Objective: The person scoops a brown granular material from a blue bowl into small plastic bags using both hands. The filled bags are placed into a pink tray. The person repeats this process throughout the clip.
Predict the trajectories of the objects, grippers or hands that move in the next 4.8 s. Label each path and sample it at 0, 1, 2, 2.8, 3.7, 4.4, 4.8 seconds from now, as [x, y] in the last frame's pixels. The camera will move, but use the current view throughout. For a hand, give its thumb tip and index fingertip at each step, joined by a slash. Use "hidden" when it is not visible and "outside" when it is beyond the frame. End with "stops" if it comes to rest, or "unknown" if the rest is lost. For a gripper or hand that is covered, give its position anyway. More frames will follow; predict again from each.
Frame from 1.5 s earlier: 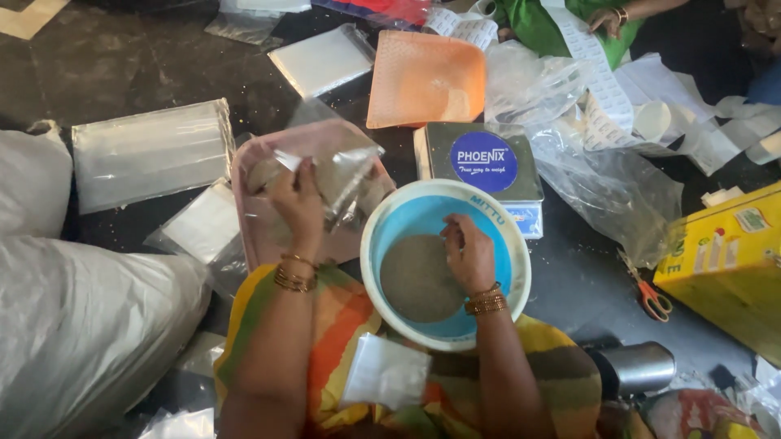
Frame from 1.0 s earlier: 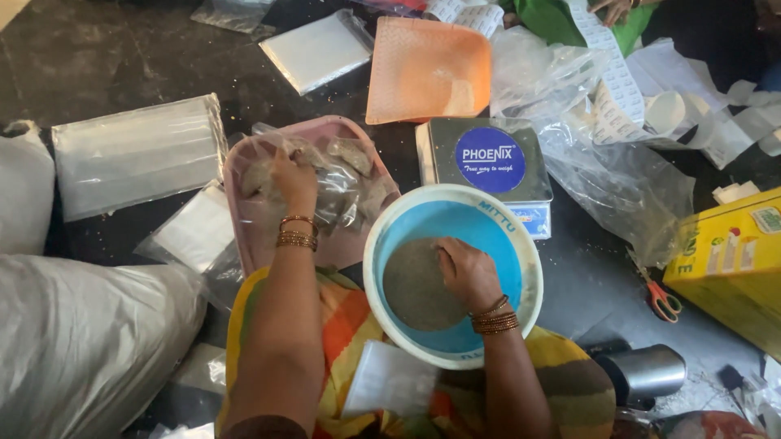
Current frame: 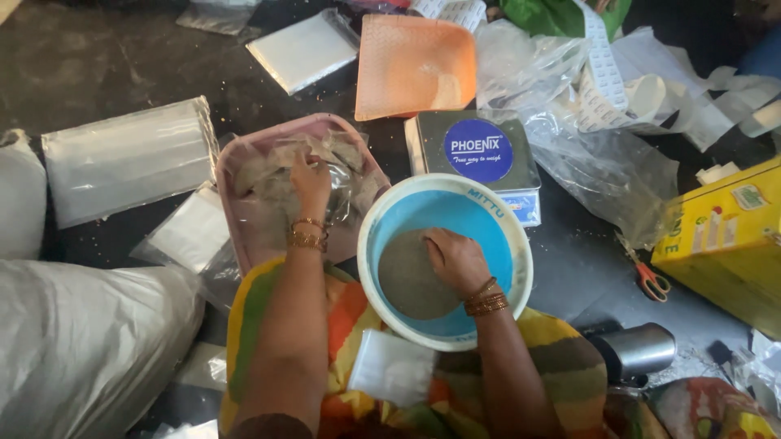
blue bowl with white rim: [445, 262] [445, 279] [452, 288] [449, 275] [449, 275] [446, 269] [442, 264]
small clear plastic bag: hidden [394, 413] [394, 413] [421, 324] [420, 326] [416, 268] [404, 266]
left hand: [320, 156]/[313, 144] [378, 400]/[378, 371] [400, 364]/[396, 357] [407, 368]/[411, 361] [401, 356]/[403, 358] [421, 275]/[413, 273] [400, 251]/[401, 252]
right hand: [428, 242]/[426, 237] [460, 313]/[464, 314] [452, 364]/[450, 342] [463, 313]/[463, 310] [454, 323]/[455, 317] [451, 319]/[456, 313] [449, 316]/[450, 314]

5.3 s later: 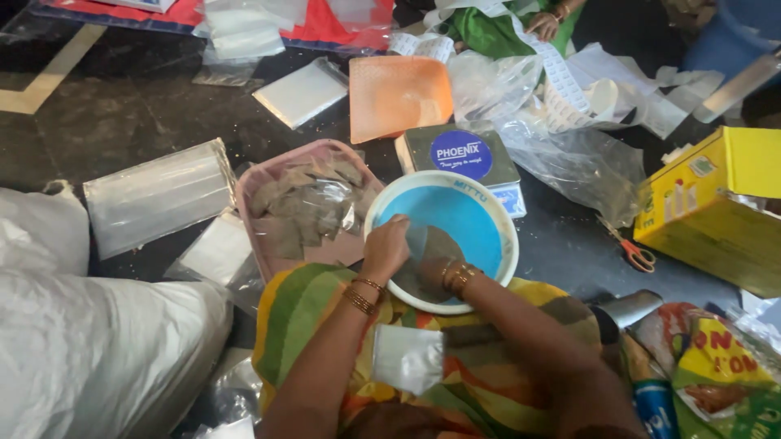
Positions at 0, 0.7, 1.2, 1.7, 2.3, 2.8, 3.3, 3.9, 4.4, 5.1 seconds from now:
small clear plastic bag: [412, 241] [415, 239] [423, 239] [433, 229] [456, 243] [454, 252] [451, 245] [442, 244] [431, 262] [423, 289]
left hand: [400, 234]/[408, 225] [405, 235]/[413, 221] [410, 234]/[417, 220] [417, 226]/[425, 208] [436, 239]/[447, 225] [433, 246]/[435, 236] [430, 243]/[434, 230] [424, 234]/[421, 221] [420, 257]/[420, 242] [411, 271]/[412, 260]
right hand: [419, 278]/[420, 260] [421, 262]/[422, 250] [401, 288]/[397, 282] [406, 264]/[404, 258] [456, 182]/[456, 196] [448, 181]/[450, 196] [455, 188]/[453, 200] [450, 218]/[456, 212] [427, 262]/[420, 227] [422, 288]/[423, 276]

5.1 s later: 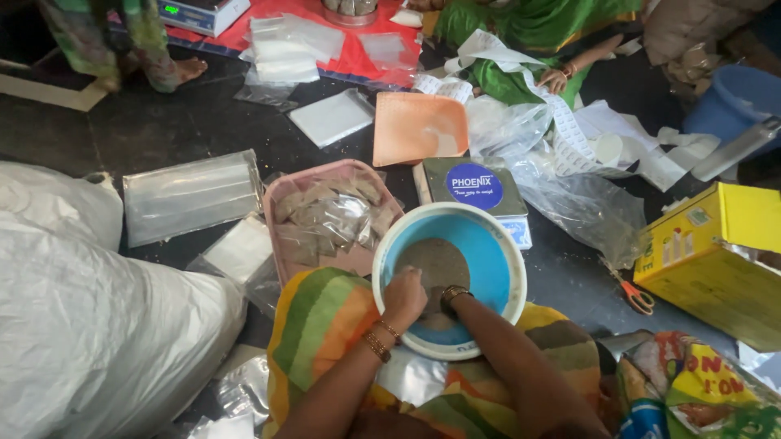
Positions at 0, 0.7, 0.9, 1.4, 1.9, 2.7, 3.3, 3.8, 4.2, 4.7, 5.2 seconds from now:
blue bowl with white rim: [449, 280] [449, 280] [449, 280] [449, 280] [449, 280] [446, 260] stops
small clear plastic bag: [428, 301] [449, 285] [454, 287] [447, 276] [439, 282] [428, 266] [426, 264] [420, 263] [422, 264] [419, 269] [427, 279]
left hand: [418, 283]/[420, 272] [440, 277]/[440, 271] [445, 281]/[441, 272] [440, 270]/[434, 268] [421, 273]/[421, 260] [416, 259]/[419, 242] [415, 261]/[416, 243] [413, 255]/[409, 240] [413, 256]/[411, 240] [415, 258]/[415, 243] [412, 265]/[417, 253]
right hand: [426, 303]/[428, 292] [477, 226]/[480, 236] [475, 221]/[475, 230] [460, 235]/[454, 242] [457, 272]/[458, 265] [454, 332]/[441, 318] [438, 310]/[436, 313] [396, 303]/[398, 299] [394, 299]/[396, 292] [427, 304]/[432, 298] [431, 263]/[427, 257]

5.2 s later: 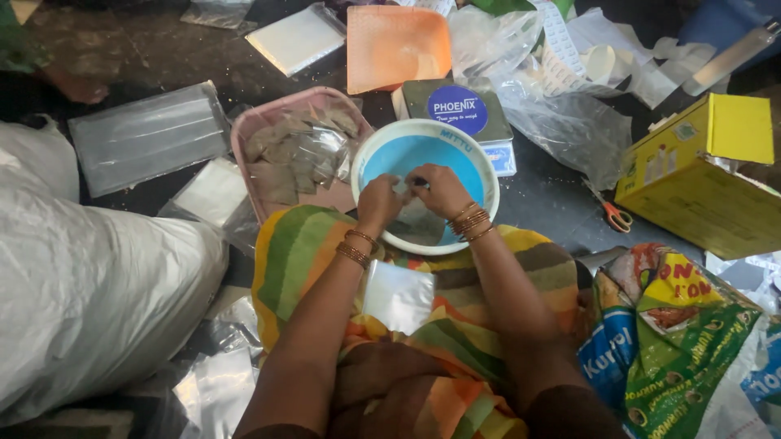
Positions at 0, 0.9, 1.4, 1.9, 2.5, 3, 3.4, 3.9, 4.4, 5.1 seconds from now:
small clear plastic bag: [409, 205] [413, 198] [409, 182] [409, 184] [410, 184] [415, 185] [414, 185] [413, 183] [414, 188] [419, 178]
left hand: [393, 192]/[398, 179] [398, 179]/[382, 153] [399, 182]/[403, 171] [401, 185]/[410, 171] [399, 186]/[402, 168] [403, 186]/[406, 169] [404, 187]/[407, 169] [401, 185]/[403, 169] [401, 187]/[406, 170] [405, 179]/[405, 163]
right hand: [413, 187]/[408, 181] [442, 174]/[438, 175] [444, 179]/[441, 172] [423, 196]/[420, 184] [431, 205]/[433, 192] [447, 205]/[442, 179] [438, 212]/[439, 201] [465, 194]/[462, 176] [436, 212]/[425, 181] [450, 209]/[439, 178]

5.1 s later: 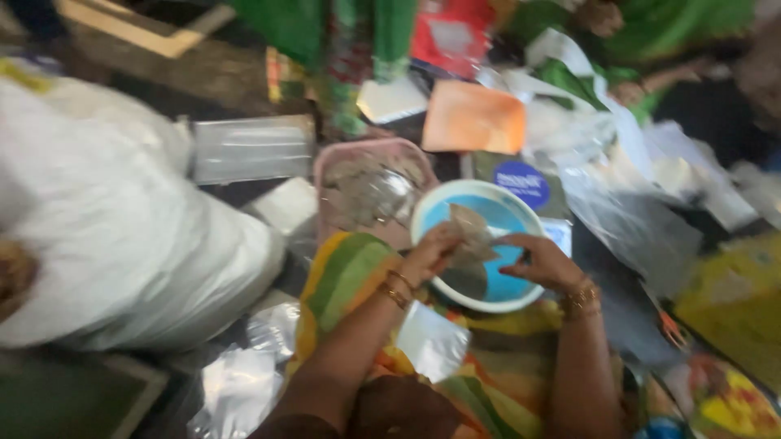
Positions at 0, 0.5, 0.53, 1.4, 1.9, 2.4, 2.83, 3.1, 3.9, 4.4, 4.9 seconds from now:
blue bowl with white rim: [480, 245] [480, 245] [480, 245] [480, 245] [480, 245] [480, 245] [480, 245] [480, 245] [493, 236] stops
small clear plastic bag: [475, 237] [479, 231] [479, 229] [502, 244] [500, 257] [503, 265] [506, 265] [495, 268] [364, 155] [352, 172] [353, 174]
left hand: [461, 234]/[464, 220] [468, 217]/[471, 203] [467, 217]/[471, 203] [480, 235]/[486, 214] [484, 236]/[489, 229] [483, 240]/[485, 236] [489, 250]/[486, 239] [489, 253]/[487, 248] [354, 159]/[349, 155] [336, 168]/[332, 169] [347, 178]/[332, 168]
right hand: [500, 273]/[495, 241] [518, 244]/[525, 239] [522, 242]/[528, 234] [531, 220]/[537, 207] [522, 231]/[517, 221] [532, 235]/[532, 225] [526, 242]/[522, 237] [522, 248]/[518, 244] [495, 277]/[497, 267] stops

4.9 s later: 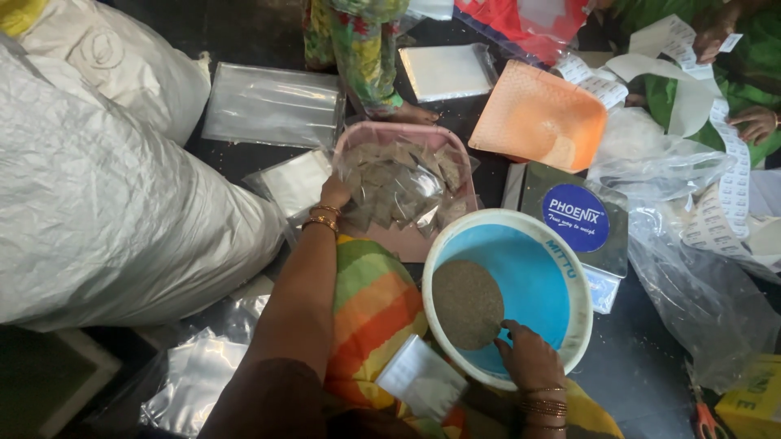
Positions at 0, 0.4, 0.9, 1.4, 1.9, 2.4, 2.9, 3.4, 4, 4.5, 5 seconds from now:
blue bowl with white rim: [508, 299] [507, 300] [505, 305] [500, 313] [488, 318] [487, 317] [489, 318] [493, 328] stops
small clear plastic bag: [355, 183] [347, 189] [322, 228] stops
small clear plastic bag: hidden hidden hidden hidden [391, 436] [391, 436] [391, 436] [399, 430] [420, 418] [434, 418] [433, 426]
left hand: [357, 173]/[344, 156] [334, 164]/[307, 141] [388, 247]/[392, 243] [411, 361]/[407, 335] [400, 410]/[407, 388] [398, 392]/[397, 381] [403, 399]/[409, 388] [409, 385]/[413, 388] [415, 405]/[415, 388] [412, 376]/[419, 373] [409, 399]/[420, 401]
right hand: [496, 340]/[504, 323] [497, 338]/[503, 322] [500, 332]/[504, 321] [523, 335]/[523, 330] [513, 342]/[511, 339] [510, 343]/[509, 340] [517, 344]/[516, 339] [433, 399]/[441, 384] [469, 394]/[474, 389] [490, 405]/[488, 401] [459, 409]/[473, 414]

